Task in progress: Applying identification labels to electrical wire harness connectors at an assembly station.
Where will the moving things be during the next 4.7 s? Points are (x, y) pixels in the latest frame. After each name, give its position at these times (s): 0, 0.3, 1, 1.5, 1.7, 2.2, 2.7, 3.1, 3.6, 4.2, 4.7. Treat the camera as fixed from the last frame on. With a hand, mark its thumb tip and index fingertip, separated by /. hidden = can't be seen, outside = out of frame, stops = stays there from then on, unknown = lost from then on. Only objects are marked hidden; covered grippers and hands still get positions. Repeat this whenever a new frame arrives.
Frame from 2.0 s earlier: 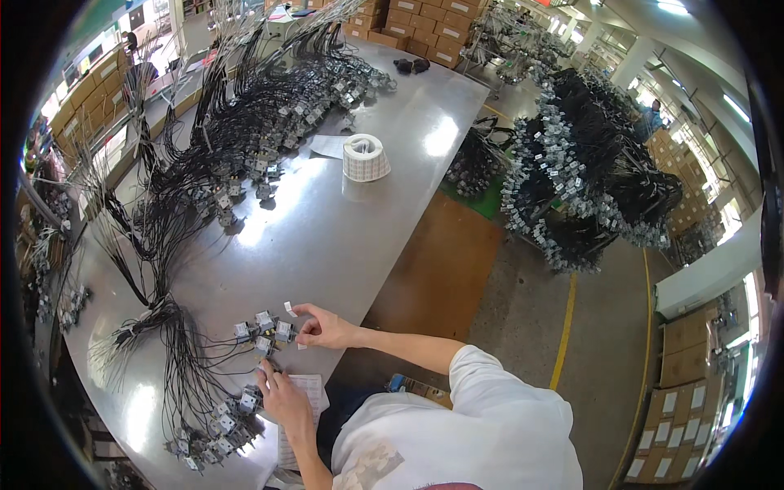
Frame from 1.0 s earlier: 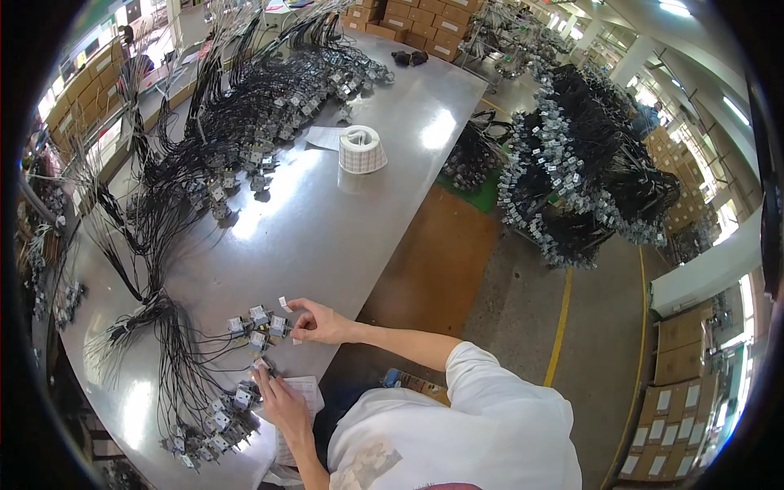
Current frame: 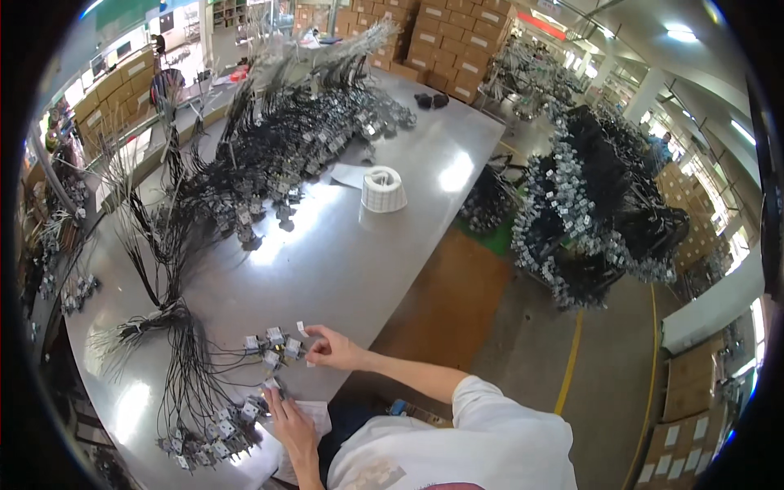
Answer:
white label sheet: (311, 423) (312, 424) (277, 445) (282, 438) stops
wired metal switch: (272, 385) (272, 384) (264, 394) (264, 394) (264, 394) (264, 394) (261, 398) (258, 404) (253, 413) stops
small white label: (300, 327) (302, 329) (250, 349) (244, 352) (240, 345) (223, 358) (218, 358) (223, 359) (232, 398) (226, 405) hidden
small white label: (310, 363) (311, 361) (290, 381) (272, 396) (265, 403) (259, 404) (254, 405) hidden hidden hidden hidden
left hand: (289, 403)/(283, 397) (287, 406)/(287, 405) (258, 458)/(257, 457) (275, 450)/(278, 453) (275, 444)/(275, 448) (271, 442)/(270, 445) (270, 443)/(269, 446) (272, 442)/(269, 444) (270, 438)/(270, 443) (271, 439)/(271, 445) (276, 436)/(269, 437)
right hand: (307, 357)/(304, 331) (308, 357)/(304, 334) (264, 405)/(256, 354) (265, 406)/(251, 368) (259, 400)/(249, 349) (256, 400)/(231, 358) (252, 405)/(228, 359) (250, 395)/(224, 355) (235, 400)/(233, 389) (233, 408)/(237, 398) (243, 401)/(256, 377)

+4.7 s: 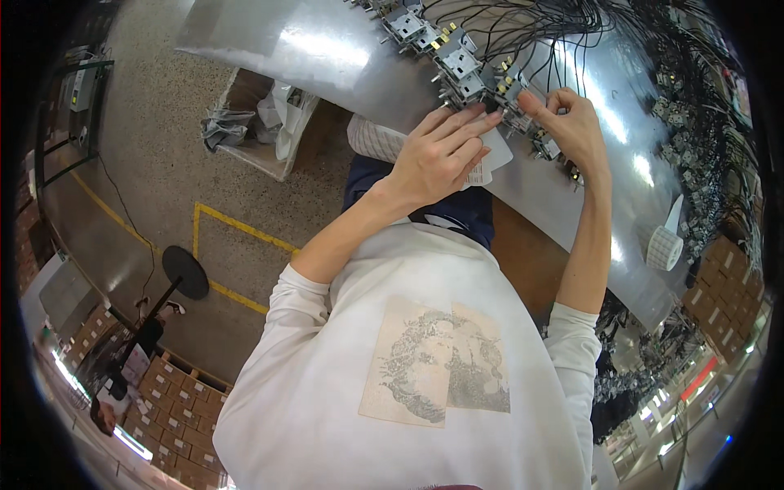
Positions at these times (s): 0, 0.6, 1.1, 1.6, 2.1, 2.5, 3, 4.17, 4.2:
white label sheet: (478, 159) (471, 162) (471, 165) (485, 176) (487, 175) (490, 177) (489, 179) (473, 156) (471, 157)
wired metal switch: (514, 89) (497, 77) (579, 122) (578, 133) hidden hidden hidden hidden hidden
wired metal switch: hidden hidden (567, 105) (567, 105) (541, 99) (540, 98) (531, 96) (623, 144) (628, 148)
left hand: (480, 150)/(479, 141) (464, 154)/(467, 144) (461, 162)/(459, 158) (477, 177)/(479, 170) (480, 179)/(481, 173) (489, 182)/(490, 170) (489, 181)/(495, 167) (468, 117)/(470, 113) (464, 113)/(466, 110)
right hand: (521, 101)/(561, 129) (479, 88)/(527, 30) (564, 130)/(611, 88) (576, 146)/(581, 108) (533, 98)/(537, 100) (529, 98)/(536, 96) (525, 103)/(534, 96) (532, 122)/(543, 101) (539, 128)/(548, 106)

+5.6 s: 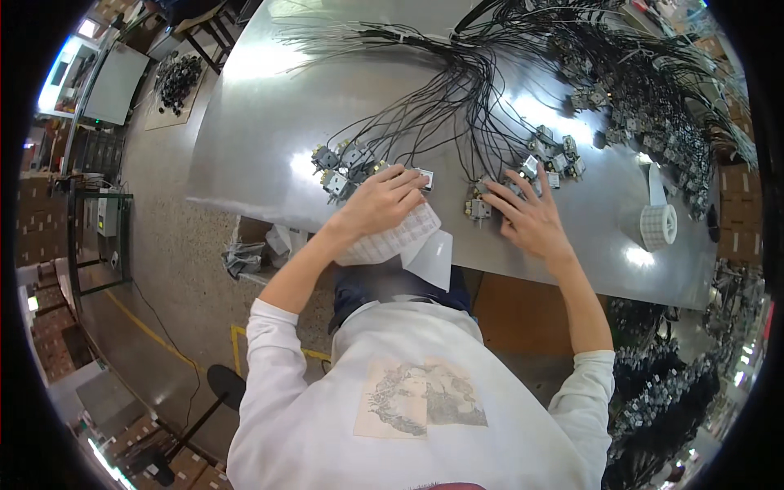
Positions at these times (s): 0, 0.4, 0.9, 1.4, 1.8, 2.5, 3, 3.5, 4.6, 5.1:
white label sheet: (398, 239) (369, 214) (366, 237) (374, 249) (360, 244) (375, 247) (379, 249) (385, 249) (365, 238) (397, 234)
wired metal switch: (479, 208) (479, 208) (457, 214) hidden hidden hidden (477, 223) stops
wired metal switch: hidden hidden (406, 189) (395, 206) (387, 200) (433, 221) (426, 213) (426, 213) (426, 213) hidden
left hand: (417, 200)/(413, 193) (393, 176)/(389, 172) (362, 207)/(379, 198) (375, 217)/(380, 201) (360, 215)/(355, 214) (365, 218)/(378, 205) (375, 219)/(369, 219) (377, 220)/(377, 216) (340, 218)/(340, 209) (386, 199)/(376, 205)
right hand: (509, 217)/(493, 195) (492, 217)/(485, 188) (433, 227)/(440, 199) (398, 229)/(402, 203) (390, 219)/(396, 192) (434, 233)/(436, 205) (459, 203)/(456, 178) (474, 196)/(454, 174) (416, 245)/(418, 202) (415, 229)/(422, 218)

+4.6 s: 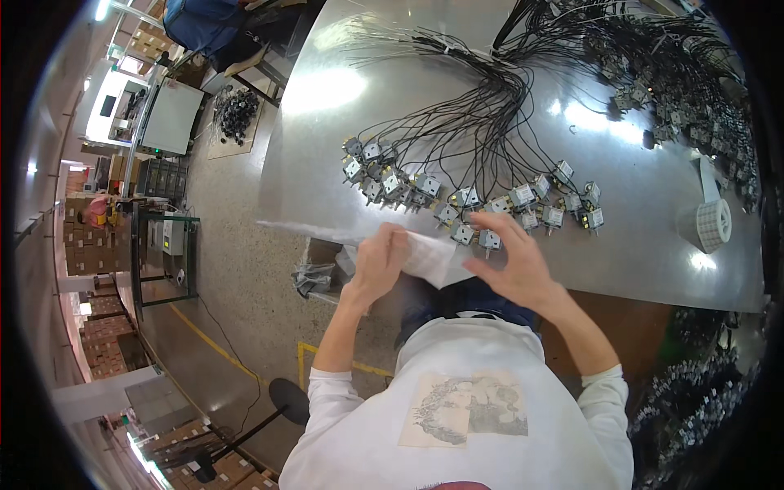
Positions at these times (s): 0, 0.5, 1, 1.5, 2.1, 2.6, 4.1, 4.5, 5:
white label sheet: (426, 257) (454, 253) (450, 255) (445, 256) (452, 255) (453, 262) (410, 269) (408, 269) (423, 271)
wired metal switch: (489, 239) (489, 239) (489, 239) (489, 239) (489, 239) hidden hidden hidden (469, 237)
small white label: hidden hidden hidden hidden (485, 190) (501, 169) (493, 199) (478, 207) (539, 184)
small white label: hidden hidden hidden hidden hidden (463, 200) (472, 226) (468, 230) (467, 233)
left hand: (401, 239)/(402, 231) (441, 220)/(434, 226) (448, 240)/(444, 230) (443, 236)/(440, 230) (441, 230)/(448, 224) (446, 237)/(444, 241) (463, 268)/(458, 261) (464, 267)/(458, 257) (488, 281)/(481, 274)
right hand: (472, 263)/(471, 221) (471, 247)/(478, 236) (470, 239)/(475, 225) (468, 243)/(472, 235) (461, 238)/(488, 192) (460, 237)/(498, 178) (471, 234)/(485, 202) (471, 232)/(473, 207) (505, 242)/(537, 193)

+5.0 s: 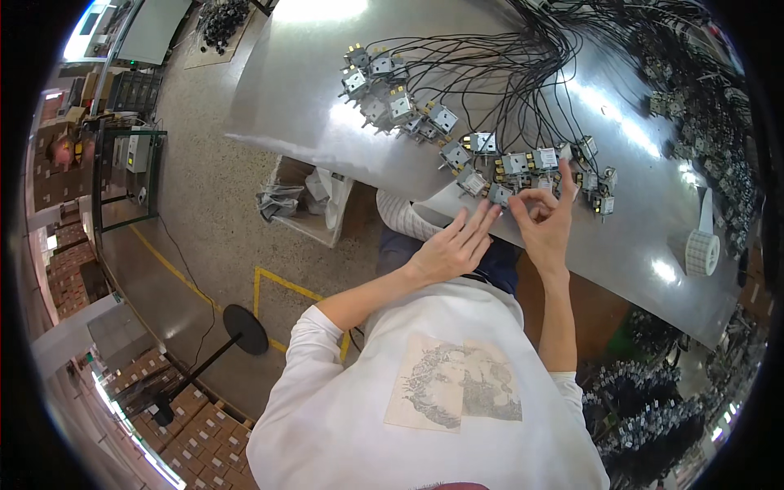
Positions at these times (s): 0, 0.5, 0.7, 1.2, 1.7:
small white label: (565, 153) (548, 154) (544, 154) (577, 165) (518, 160)
left hand: (484, 239)/(477, 230) (482, 237)/(479, 227) (484, 236)/(480, 223) (493, 236)/(489, 220) (511, 218)/(503, 197)
right hand: (514, 203)/(559, 161) (506, 197)/(548, 158) (505, 198)/(545, 160) (542, 189)/(572, 167) (530, 160)/(533, 154)

